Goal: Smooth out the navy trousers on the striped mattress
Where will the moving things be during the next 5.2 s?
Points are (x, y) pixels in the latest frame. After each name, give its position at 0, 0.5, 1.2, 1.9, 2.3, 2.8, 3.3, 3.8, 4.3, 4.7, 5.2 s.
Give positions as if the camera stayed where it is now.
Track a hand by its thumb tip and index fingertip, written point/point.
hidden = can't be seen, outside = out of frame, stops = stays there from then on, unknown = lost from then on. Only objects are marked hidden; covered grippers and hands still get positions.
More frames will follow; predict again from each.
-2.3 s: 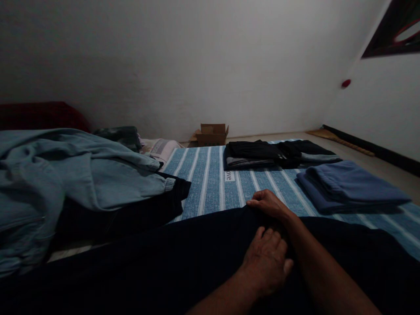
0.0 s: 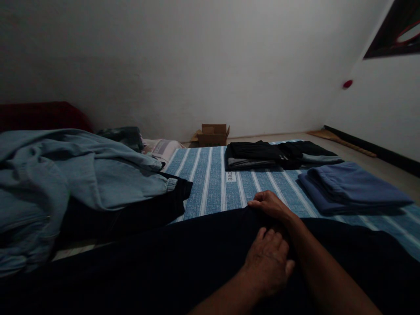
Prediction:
navy trousers: (221, 262) (219, 264) (207, 266) (191, 300) (193, 294) (196, 291) (192, 294) (185, 301) (185, 305) (192, 297) (187, 304)
left hand: (300, 264)/(291, 236) (301, 266)/(292, 237) (283, 259)/(272, 237) (120, 275)/(125, 255) (56, 282)/(75, 264) (58, 289)/(68, 283) (37, 306)/(40, 300) outside outside (23, 306)/(29, 295) outside
right hand: (249, 203)/(256, 209) (249, 204)/(258, 210) (248, 208)/(257, 214) (207, 241)/(215, 243) (213, 250)/(214, 247) (215, 249)/(215, 246) (215, 249)/(216, 245) (217, 249)/(216, 245) (216, 250)/(217, 246) (215, 252)/(215, 248) (217, 254)/(218, 248)

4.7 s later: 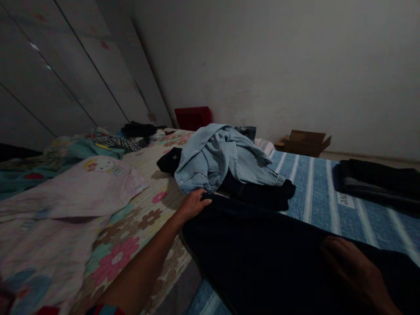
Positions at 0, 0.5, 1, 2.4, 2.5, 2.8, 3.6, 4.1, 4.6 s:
navy trousers: (293, 269) (293, 270) (293, 271) (291, 269) (291, 267) (290, 262) (281, 264) (280, 267) (286, 243)
left hand: (211, 200)/(209, 196) (212, 206)/(208, 204) (214, 240)/(216, 239) (207, 260)/(213, 248) (207, 260)/(212, 247) (208, 257)/(215, 243) (209, 207)/(214, 201) stops
right hand: (324, 250)/(319, 248) (324, 254)/(320, 250) (326, 256)/(321, 249) (253, 216)/(254, 213) (253, 216)/(254, 215) (254, 211)/(255, 214) (252, 215)/(250, 214) (234, 226)/(233, 220) (233, 252)/(223, 254)

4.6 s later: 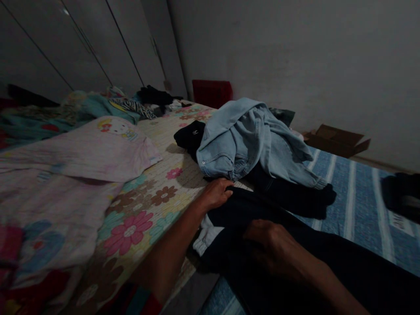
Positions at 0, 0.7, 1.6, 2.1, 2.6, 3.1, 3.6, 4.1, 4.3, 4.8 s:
navy trousers: (322, 255) (295, 268) (297, 274) (314, 262) (318, 281) (316, 278) (316, 277) (321, 281) (322, 283) (342, 294)
left hand: (232, 194)/(236, 189) (229, 192)/(233, 184) (232, 196)/(223, 199) (230, 196)/(221, 198) (230, 196)/(222, 198) (229, 195)/(219, 196) (228, 193)/(221, 191) (229, 192)/(224, 185) (228, 192)/(223, 187) (254, 207)/(253, 209)
right hand: (261, 256)/(248, 254) (243, 197)/(246, 201) (241, 193)/(244, 197) (240, 200)/(242, 203) (235, 270)/(232, 270) (231, 279)/(237, 289) (225, 278)/(231, 285) (217, 278)/(229, 278) (215, 276)/(228, 278) (231, 281)/(239, 276)

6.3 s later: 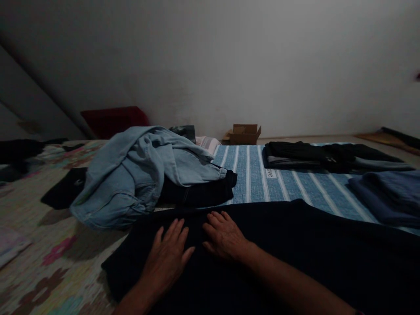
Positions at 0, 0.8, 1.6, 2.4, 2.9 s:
navy trousers: (261, 244) (256, 259) stops
left hand: (190, 246)/(189, 232) (230, 247)/(224, 226) (229, 250)/(225, 230) (229, 250)/(225, 229) (233, 248)/(222, 227)
right hand: (203, 247)/(204, 231) (226, 207)/(230, 206) (228, 213)/(232, 210) (218, 212)/(220, 213) (213, 213)/(217, 214)

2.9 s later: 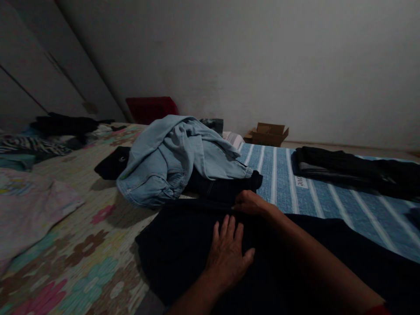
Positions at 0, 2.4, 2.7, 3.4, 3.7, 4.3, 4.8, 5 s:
navy trousers: (277, 267) (281, 267) (280, 267) (281, 268) (286, 273) (289, 293) stops
right hand: (234, 208)/(237, 210) (288, 214)/(288, 211) (289, 209)/(288, 206) (303, 214)/(303, 216) (293, 201)/(290, 207) (265, 242)/(257, 224) (265, 244)/(257, 226) (271, 252)/(264, 229)

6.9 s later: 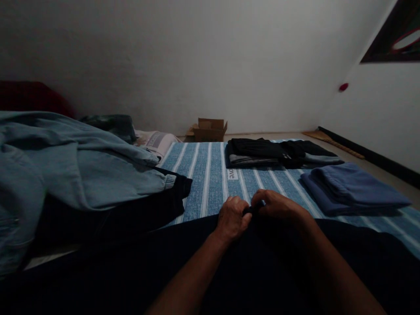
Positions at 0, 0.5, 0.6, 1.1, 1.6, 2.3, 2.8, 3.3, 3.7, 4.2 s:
left hand: (248, 215)/(248, 213) (247, 216)/(246, 216) (246, 216)/(247, 215) (248, 216)/(248, 216) (249, 214)/(246, 216) (245, 212)/(243, 210) (244, 210)/(242, 206) (243, 209)/(240, 212) (240, 208)/(241, 208) (245, 215)/(247, 216)
right hand: (264, 213)/(253, 211) (256, 217)/(250, 216) (255, 218)/(247, 217) (254, 215)/(256, 215) (256, 210)/(260, 213) (254, 207)/(256, 210) (254, 206)/(257, 206) stops

